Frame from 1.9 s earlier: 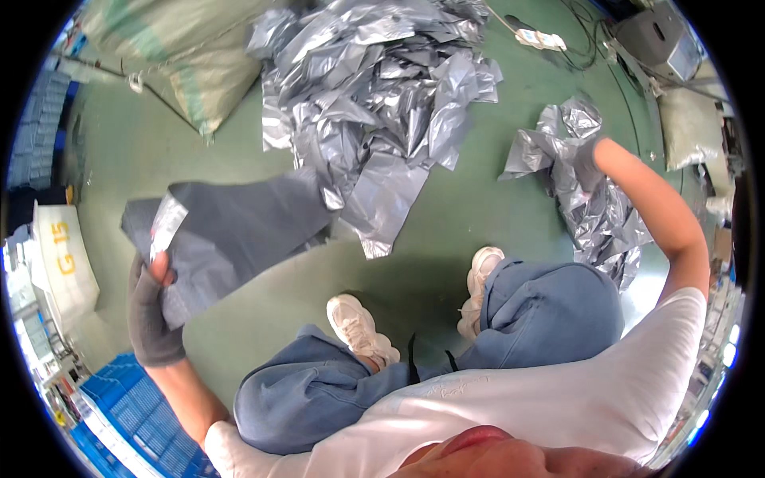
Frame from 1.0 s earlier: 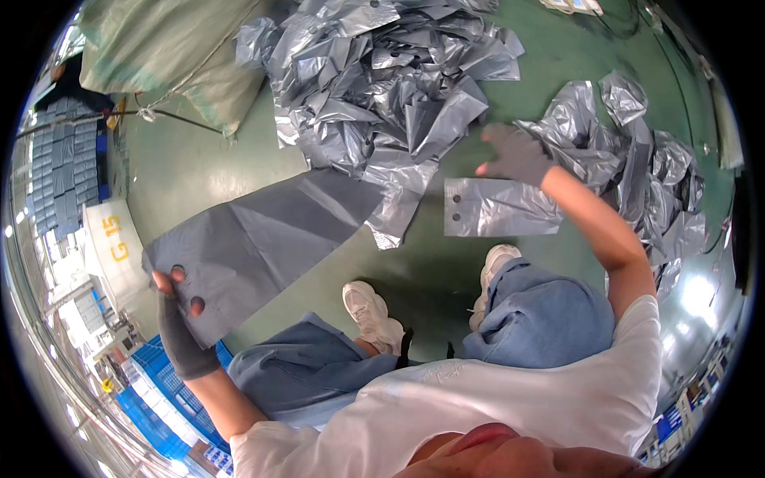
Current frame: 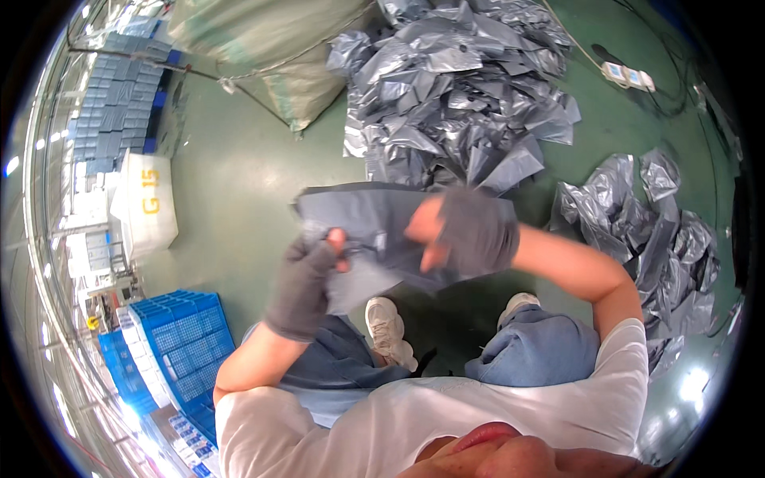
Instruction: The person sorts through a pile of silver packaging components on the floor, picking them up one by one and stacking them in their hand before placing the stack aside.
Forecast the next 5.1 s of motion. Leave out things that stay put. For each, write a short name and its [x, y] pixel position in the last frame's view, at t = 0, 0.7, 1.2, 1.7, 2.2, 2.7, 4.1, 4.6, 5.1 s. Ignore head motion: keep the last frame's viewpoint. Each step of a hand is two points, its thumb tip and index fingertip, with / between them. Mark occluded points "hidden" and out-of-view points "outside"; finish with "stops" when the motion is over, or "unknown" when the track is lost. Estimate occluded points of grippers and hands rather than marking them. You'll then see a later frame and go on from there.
stack of flat silver bags: [359, 227] [284, 197] [305, 220] [293, 242] [306, 238] [330, 239] [360, 245] [367, 233] [367, 228]
creased silver bag: hidden [524, 211] [505, 240] [574, 225] [566, 298] stops
silver bag with two holes: hidden hidden hidden [535, 168] [436, 171] [527, 135] [464, 297] [387, 265] [378, 292]
left hand: [336, 236]/[343, 239] [211, 214]/[217, 222] [228, 218]/[235, 223] [223, 221]/[245, 226] [268, 215]/[287, 214] [285, 215]/[301, 215] [321, 221]/[339, 214] [348, 249]/[380, 230] [309, 273]/[324, 248]
right hand: [425, 245]/[419, 213] [541, 196]/[530, 190] [500, 191]/[494, 163] [558, 141]/[551, 137] [535, 106]/[521, 87] [542, 88]/[535, 70] [506, 265]/[464, 269] [410, 238]/[388, 203] [447, 255]/[433, 230]

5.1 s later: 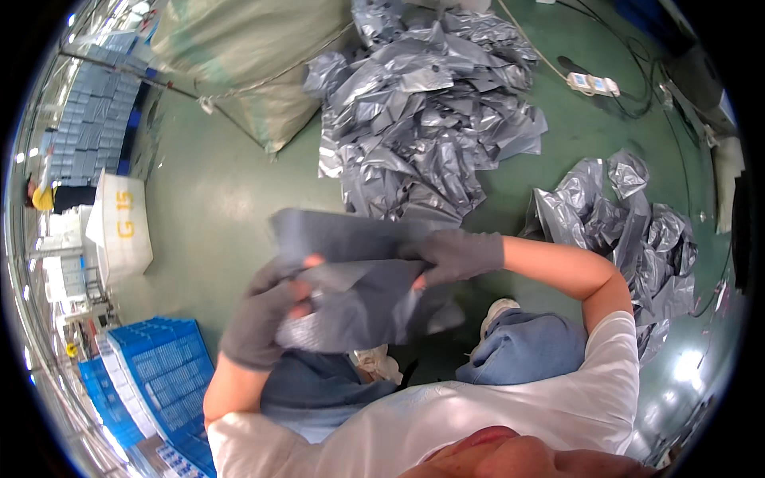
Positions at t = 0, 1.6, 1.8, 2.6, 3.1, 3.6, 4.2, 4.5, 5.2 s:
stack of flat silver bags: [353, 241] [410, 198] [427, 194] [388, 200] [365, 218] [348, 214] [323, 225] [296, 220] [296, 227]
silver bag with two holes: hidden hidden hidden [497, 116] [414, 169] [386, 192] [321, 204] [318, 201] [318, 216]
left hand: [299, 287]/[312, 263] [376, 177]/[390, 159] [394, 145]/[404, 134] [337, 198]/[348, 197] [311, 180]/[370, 193] [334, 204]/[339, 199] [188, 221]/[199, 209] [164, 218]/[176, 215] [144, 239]/[155, 228]
right hand: [427, 265]/[412, 243] [540, 34]/[493, 28] [522, 38]/[476, 30] [492, 124]/[485, 125] [430, 212]/[425, 170] [423, 228]/[421, 217] [446, 194]/[434, 181] [440, 204]/[433, 187] [447, 219]/[439, 204]

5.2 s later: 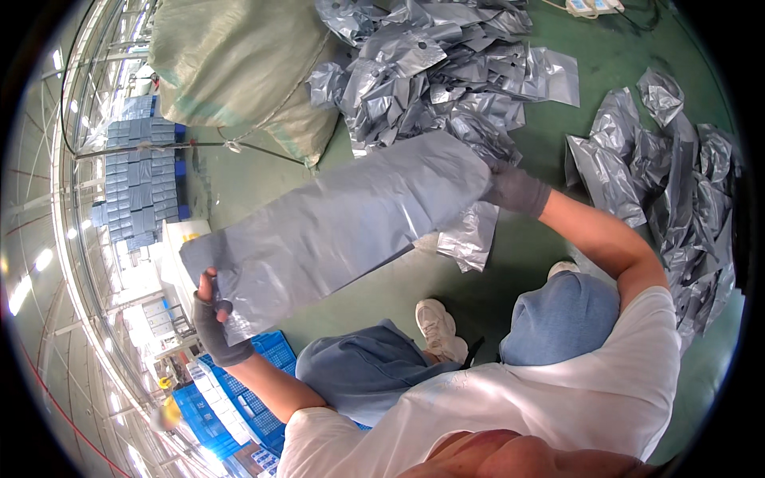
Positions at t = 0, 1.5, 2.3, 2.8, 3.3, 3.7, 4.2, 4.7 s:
stack of flat silver bags: [329, 239] [336, 256] [311, 265] [319, 263] [365, 255] [375, 245] [352, 254] [341, 265]
wrinkled silver bag with two holes: hidden hidden [555, 213] [543, 225] [431, 273] [406, 250] [378, 276] [346, 243]
left hand: [201, 282]/[209, 271] [236, 294]/[241, 284] [238, 280]/[246, 277] [255, 280]/[269, 276] [334, 254]/[360, 250] [366, 255]/[375, 244] [258, 298]/[264, 275] [258, 300]/[231, 270]
right hand: [476, 194]/[464, 180] [699, 144]/[703, 133] [595, 218]/[599, 202] [504, 186]/[507, 174] [420, 208]/[419, 195] [407, 225]/[384, 184] [484, 194]/[479, 193] [453, 174]/[451, 177]

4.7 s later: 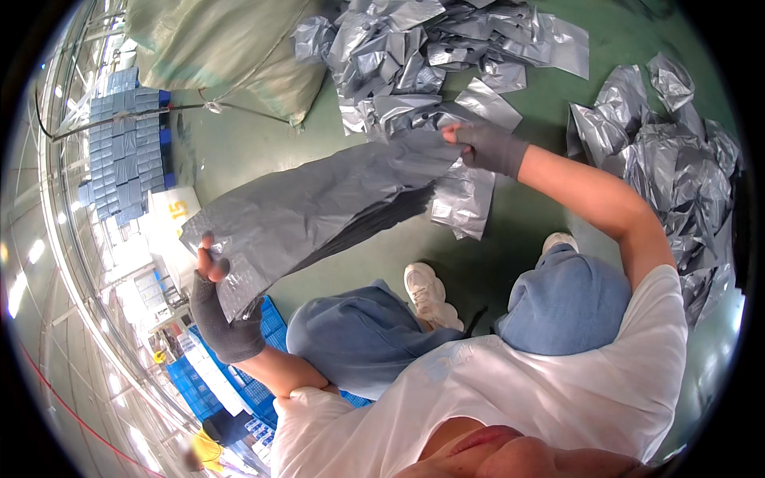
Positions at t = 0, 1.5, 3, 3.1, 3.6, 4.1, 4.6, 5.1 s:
stack of flat silver bags: [323, 227] [322, 224] [301, 242] [334, 227] [368, 198] [327, 235] [254, 241] [278, 166]
silver bag with two holes: hidden hidden [457, 84] [470, 91] [414, 156] [341, 217] hidden hidden
long silver bag with two holes: hidden hidden [446, 178] [446, 178] [446, 178] [446, 178] [411, 140] [311, 125]
left hand: [234, 269]/[206, 237] [278, 211]/[327, 205] [261, 232]/[273, 226] [299, 224]/[310, 225] [350, 187]/[366, 189] [283, 233]/[291, 238] [241, 258]/[240, 243] [264, 166]/[272, 152]
right hand: [446, 132]/[444, 135] [411, 242]/[367, 255] [485, 119]/[462, 76] [462, 98]/[451, 48] [424, 153]/[418, 139] [457, 220]/[444, 210] [421, 149]/[420, 147] [288, 112]/[290, 108]

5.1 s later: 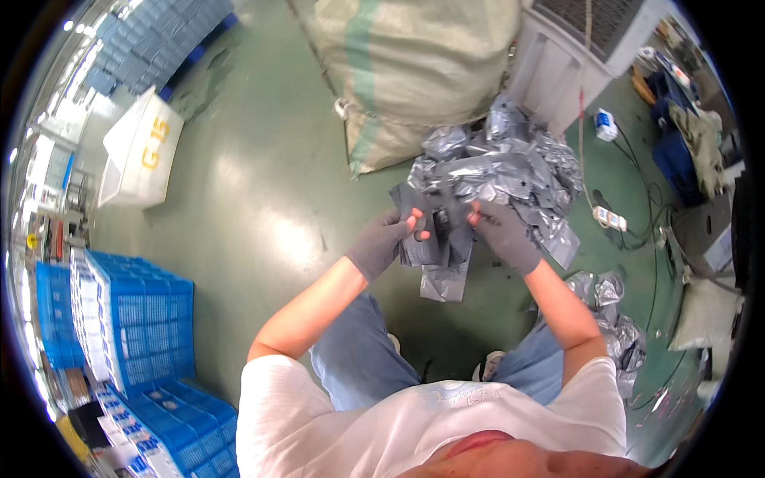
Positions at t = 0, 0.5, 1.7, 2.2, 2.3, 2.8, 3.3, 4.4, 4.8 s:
stack of flat silver bags: [418, 227] [471, 253] [469, 247] [430, 244] [443, 241] [465, 219] [430, 227] [421, 225] [432, 218]
long silver bag with two holes: [457, 221] [470, 252] [477, 247] [440, 236] [440, 230] [483, 209] [457, 203] [378, 258] [383, 273]
left hand: [412, 219]/[416, 212] [429, 238]/[431, 239] [426, 233]/[439, 242] [401, 222]/[409, 225] [405, 219]/[412, 222] [379, 189]/[384, 200] [364, 171]/[380, 182] [371, 197]/[361, 209] [368, 225]/[366, 223]
right hand: [474, 213]/[469, 209] [445, 264]/[446, 232] [440, 254]/[442, 250] [487, 237]/[492, 219] [497, 224]/[506, 215] [563, 219]/[560, 223] [551, 196]/[538, 191] [459, 255]/[452, 255] [444, 272]/[429, 288]

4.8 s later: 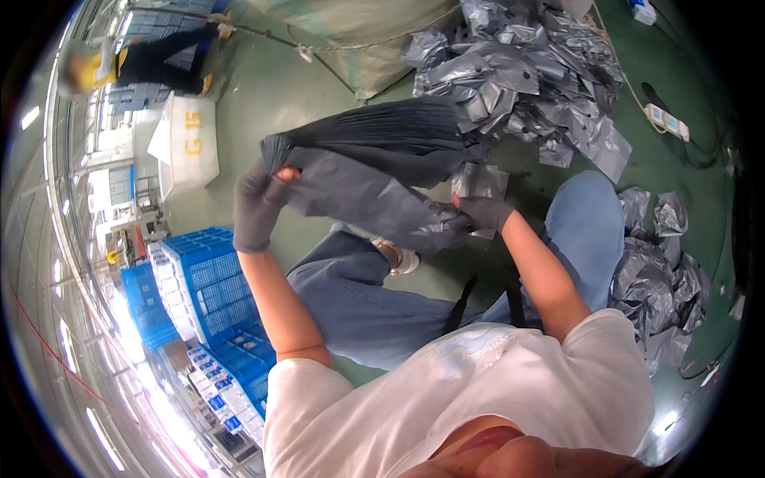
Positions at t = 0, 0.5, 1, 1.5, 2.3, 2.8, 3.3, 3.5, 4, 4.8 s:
stack of flat silver bags: [371, 143] [376, 154] [375, 174] [357, 171] [312, 182] [279, 188] [320, 189] [331, 152] [364, 145] [357, 118]
long silver bag with two holes: [371, 201] [382, 179] hidden hidden hidden hidden hidden hidden hidden hidden
flat silver plastic bag: [480, 189] [480, 189] [480, 189] [480, 189] [480, 189] [480, 189] [472, 201] [483, 197] [377, 120] [361, 122]
left hand: [293, 172]/[296, 169] [292, 160]/[294, 162] [322, 144]/[326, 153] [312, 128]/[321, 148] [246, 166]/[259, 171] [232, 194]/[242, 188] [261, 184]/[273, 182] [272, 148]/[285, 150] [330, 123]/[362, 134] [347, 114]/[355, 117]
right hand: [456, 189]/[447, 206] [479, 176]/[467, 180] [469, 165]/[483, 132] [509, 156]/[507, 148] [494, 149]/[504, 142] [479, 246]/[471, 228] [481, 194]/[501, 177] [488, 187]/[502, 166] [402, 161]/[385, 136] [393, 150]/[369, 112]

